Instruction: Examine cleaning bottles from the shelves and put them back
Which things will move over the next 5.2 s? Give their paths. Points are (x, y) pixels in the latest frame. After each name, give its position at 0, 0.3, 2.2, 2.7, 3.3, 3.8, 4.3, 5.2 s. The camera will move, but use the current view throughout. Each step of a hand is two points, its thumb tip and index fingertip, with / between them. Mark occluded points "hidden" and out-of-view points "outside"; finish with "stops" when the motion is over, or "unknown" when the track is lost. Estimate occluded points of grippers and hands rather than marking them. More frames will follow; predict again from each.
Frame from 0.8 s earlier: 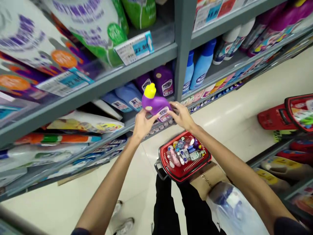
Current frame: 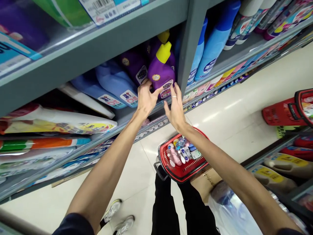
purple cleaner bottle with yellow cap: (162, 73) (166, 69) (171, 75) stops
left hand: (166, 87)/(159, 83) (167, 90)/(163, 83) (150, 108)/(150, 108) (162, 171)/(165, 171) (165, 205)/(166, 207) (165, 202)/(167, 206) (164, 199)/(167, 202) unknown
right hand: (166, 99)/(169, 83) (165, 101)/(168, 90) (160, 100)/(161, 100) (184, 146)/(184, 144) (186, 151)/(187, 150) (196, 142)/(198, 140) (200, 144)/(203, 144) unknown

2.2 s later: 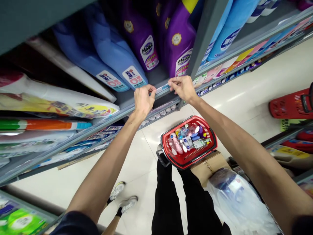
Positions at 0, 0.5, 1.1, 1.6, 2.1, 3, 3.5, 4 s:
left hand: (156, 90)/(155, 90) (166, 157)/(168, 157) (166, 187)/(168, 189) (166, 185)/(168, 188) (166, 182)/(168, 185) unknown
right hand: (167, 81)/(168, 82) (189, 134)/(189, 132) (188, 140)/(189, 139) (198, 131)/(201, 130) (203, 133)/(206, 133) unknown

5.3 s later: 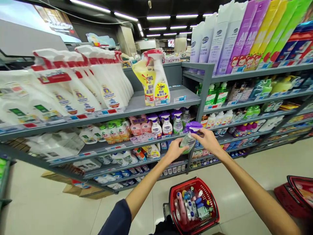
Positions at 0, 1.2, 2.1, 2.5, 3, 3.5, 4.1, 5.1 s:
green spray bottle with purple trigger: (189, 139) (187, 121) (185, 119) (189, 120) stops
right hand: (191, 134)/(192, 134) (191, 117)/(191, 115) (191, 115)/(191, 115) (191, 131)/(190, 129) (188, 131)/(187, 131) (184, 128)/(184, 126) (178, 120)/(180, 121) (200, 213)/(201, 216)

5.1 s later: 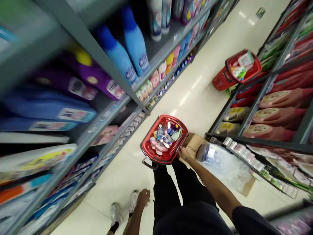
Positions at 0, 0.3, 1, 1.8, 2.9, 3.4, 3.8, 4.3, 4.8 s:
clear green hand soap pump bottle: (176, 135) (175, 135) (176, 143) hidden hidden hidden hidden hidden hidden
left hand: (154, 189)/(151, 194) (165, 163)/(165, 163) (174, 153)/(169, 146) unknown
right hand: (177, 150)/(178, 151) (175, 134)/(177, 133) (175, 144)/(179, 143) unknown

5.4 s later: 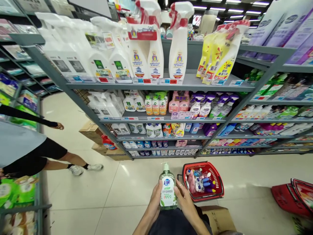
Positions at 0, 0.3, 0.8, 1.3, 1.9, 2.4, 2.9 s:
clear green hand soap pump bottle: (167, 189) (163, 191) (178, 182) (205, 171) (230, 163) (225, 164) (221, 168)
left hand: (162, 180)/(169, 180) (158, 180)/(166, 180) (175, 172)/(180, 175) (204, 160)/(203, 167) (228, 152)/(225, 157) (225, 154)/(224, 156) (192, 187)/(188, 190)
right hand: (175, 187)/(173, 178) (170, 187)/(169, 179) (185, 183)/(183, 174) (215, 171)/(209, 166) (239, 162)/(233, 158) (231, 164)/(228, 162) (229, 168)/(227, 164)

